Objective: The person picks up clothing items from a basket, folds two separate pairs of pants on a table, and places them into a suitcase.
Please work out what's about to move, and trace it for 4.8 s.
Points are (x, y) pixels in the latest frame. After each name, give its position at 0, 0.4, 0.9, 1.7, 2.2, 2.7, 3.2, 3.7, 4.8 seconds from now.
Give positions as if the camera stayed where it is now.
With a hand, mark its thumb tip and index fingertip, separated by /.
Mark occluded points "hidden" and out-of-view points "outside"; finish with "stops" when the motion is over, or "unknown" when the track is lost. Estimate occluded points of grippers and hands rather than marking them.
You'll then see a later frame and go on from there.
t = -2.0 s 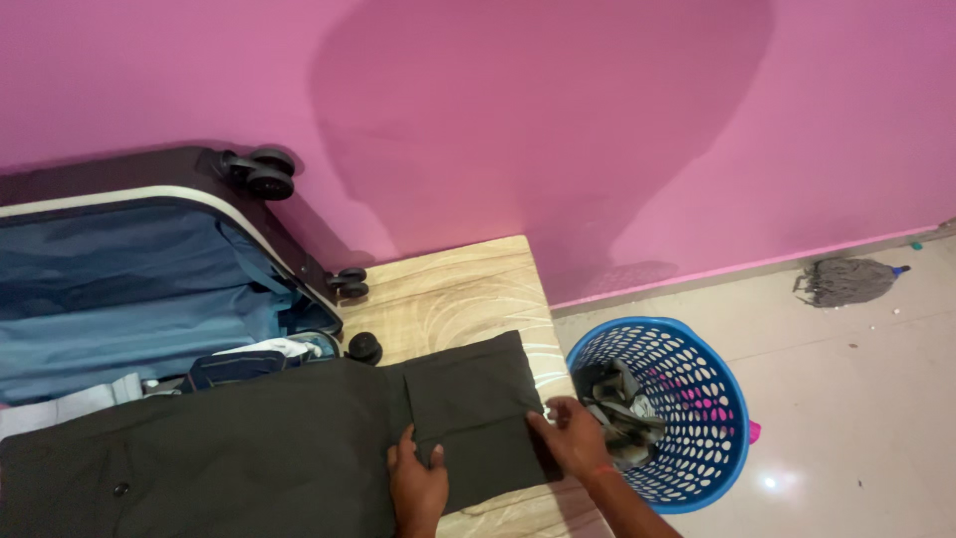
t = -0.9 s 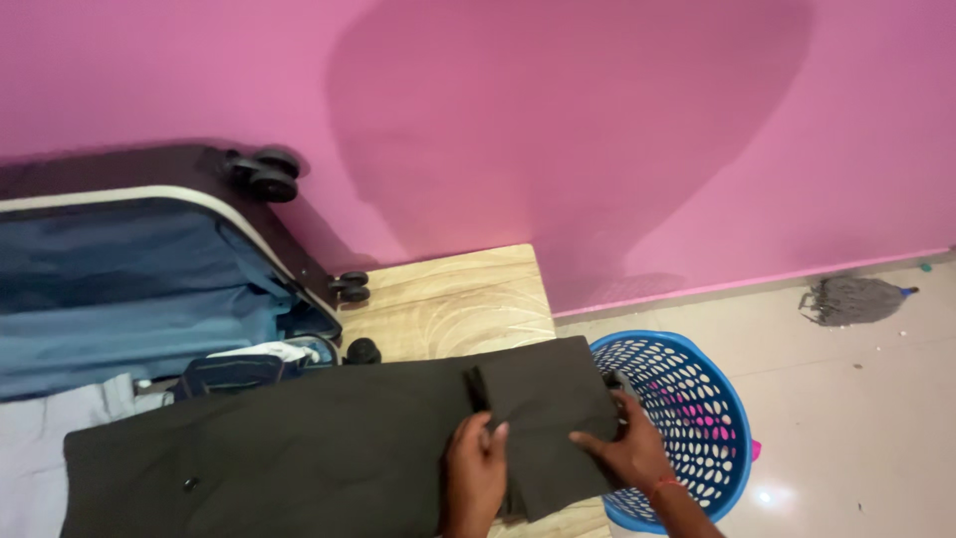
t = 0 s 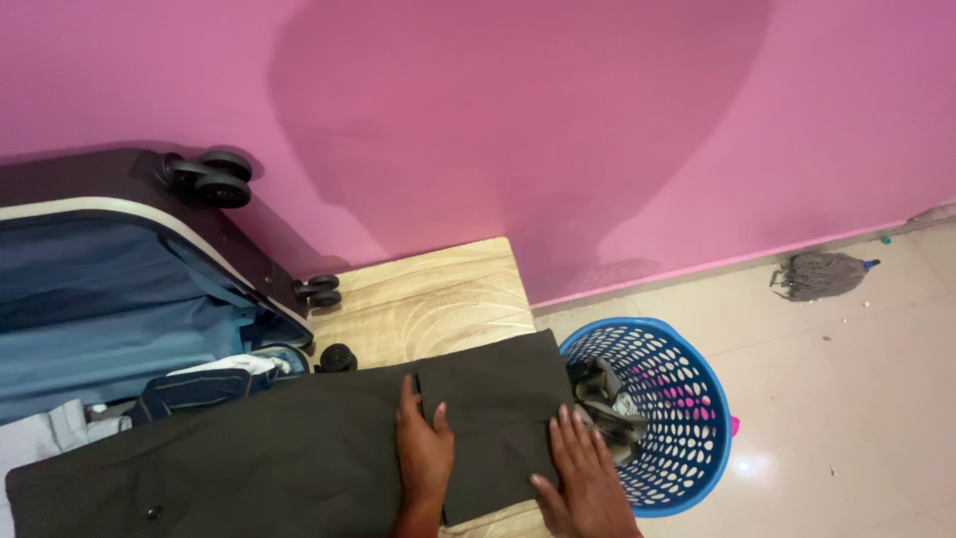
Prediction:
dark olive pants: (299, 456) (292, 464) (297, 461) (311, 455) (313, 462) (313, 471) (344, 462) stops
left hand: (440, 405)/(405, 379) (433, 401)/(410, 387) (466, 440)/(462, 416) (508, 491)/(442, 421) (521, 502)/(462, 424) (464, 466)/(428, 416) (135, 537)/outside (117, 524)/(65, 536) (91, 534)/(85, 505)
right hand: (536, 474)/(557, 417) (555, 402)/(566, 376) (528, 402)/(547, 353) (577, 466)/(581, 449) (527, 432)/(549, 371) (514, 412)/(537, 351) (440, 537)/(441, 466) (439, 527)/(446, 453) (570, 375)/(570, 370)

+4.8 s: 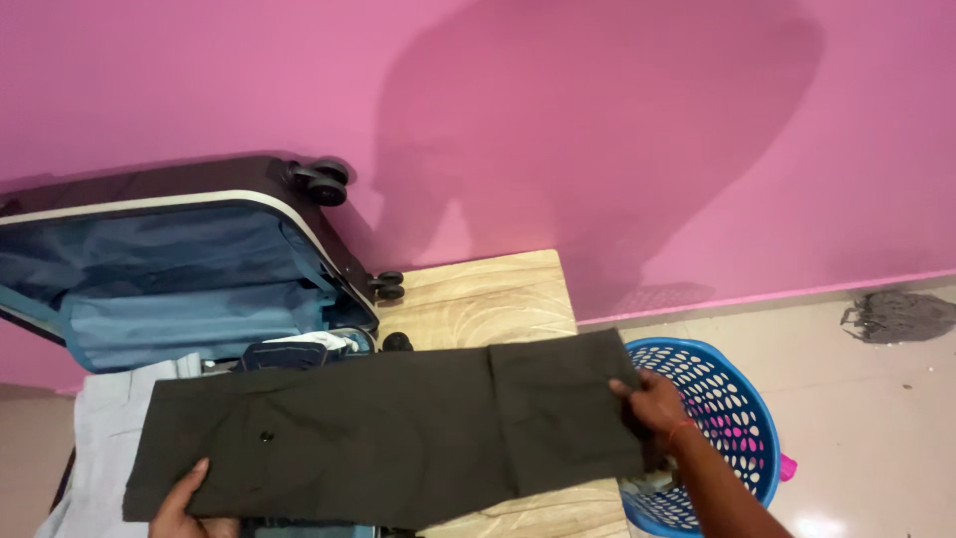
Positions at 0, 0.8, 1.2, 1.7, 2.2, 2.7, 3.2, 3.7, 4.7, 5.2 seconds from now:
dark olive pants: (396, 433) (436, 426) (440, 420) (415, 429) (411, 439) (414, 440) (437, 431) (434, 428) (551, 428) (542, 447)
left hand: (202, 464)/(199, 442) (560, 420)/(518, 398) (554, 403)/(542, 394) (476, 450)/(463, 408) (520, 471)/(503, 406) (520, 461)/(494, 404) (267, 447)/(231, 481) (262, 459)/(246, 480) (534, 470)/(508, 446) (477, 510)/(452, 492)
right hand: (612, 385)/(613, 381) (640, 388)/(643, 377) (633, 389)/(645, 378) (615, 395)/(617, 392) (595, 355)/(600, 357) (597, 435)/(617, 428) (606, 435)/(641, 419) (602, 429)/(630, 416) (633, 423)/(634, 431) (641, 435)/(626, 411)

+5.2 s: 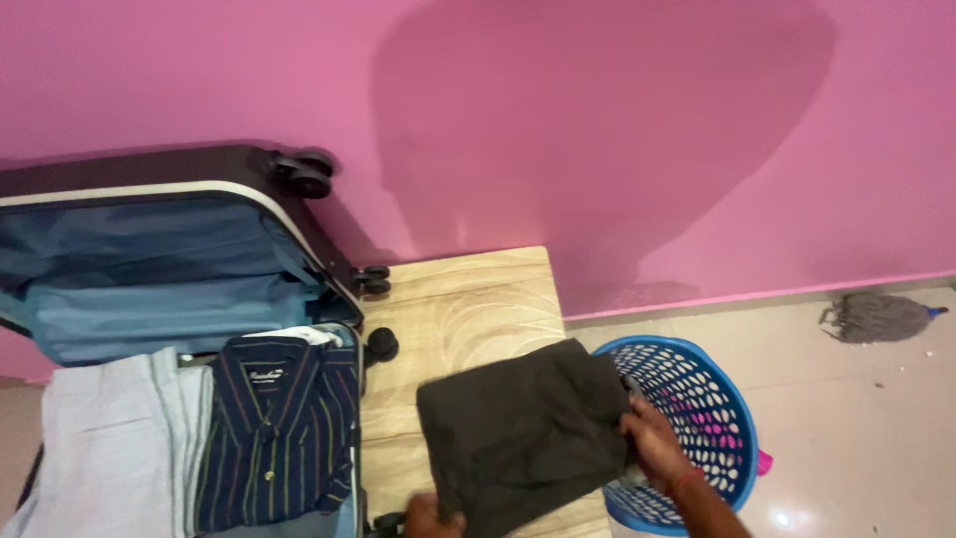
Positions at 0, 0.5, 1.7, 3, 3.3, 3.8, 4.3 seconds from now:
dark olive pants: (523, 433) (476, 416) (487, 428) (487, 352) (504, 342) (524, 428) (522, 409)
left hand: (457, 494)/(433, 475) (419, 467)/(384, 448) (406, 484)/(396, 455) (442, 335)/(434, 310) (416, 389)/(423, 357) (473, 464)/(464, 434) (484, 429)/(456, 422)
right hand: (620, 423)/(607, 399) (551, 363)/(573, 373) (550, 532)/(536, 502) (538, 310)/(540, 295) (587, 370)/(568, 318) (582, 483)/(581, 436) (573, 397)/(591, 390)

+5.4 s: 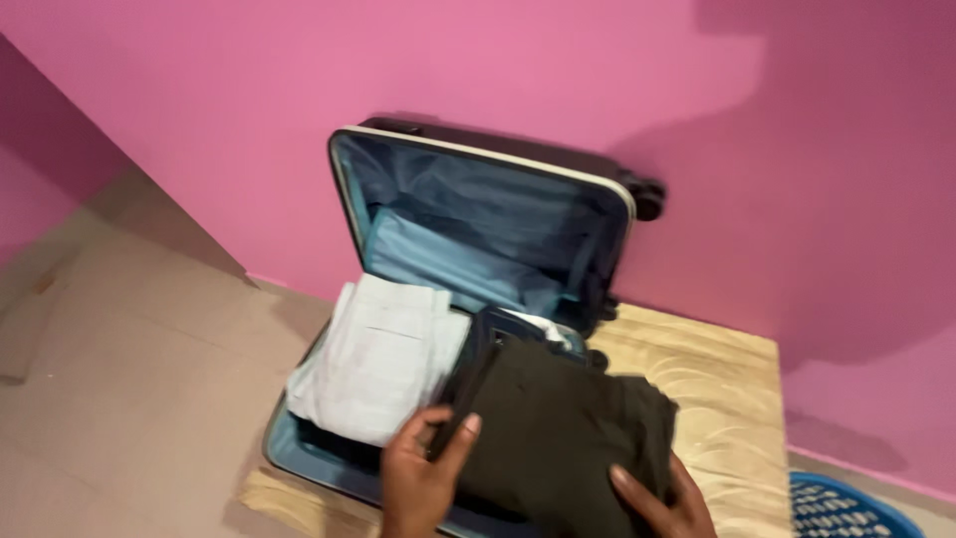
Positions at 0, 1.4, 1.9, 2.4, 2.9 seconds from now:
dark olive pants: (556, 436) (400, 393) (329, 345) (360, 332) (724, 355)
left hand: (477, 427)/(466, 421) (352, 394)/(350, 368) (262, 332)/(273, 286) (281, 289)/(285, 261) (621, 277)/(611, 213)
right hand: (620, 477)/(633, 435) (431, 432)/(440, 397) (380, 365)/(386, 320) (447, 333)/(449, 295) (809, 398)/(829, 348)

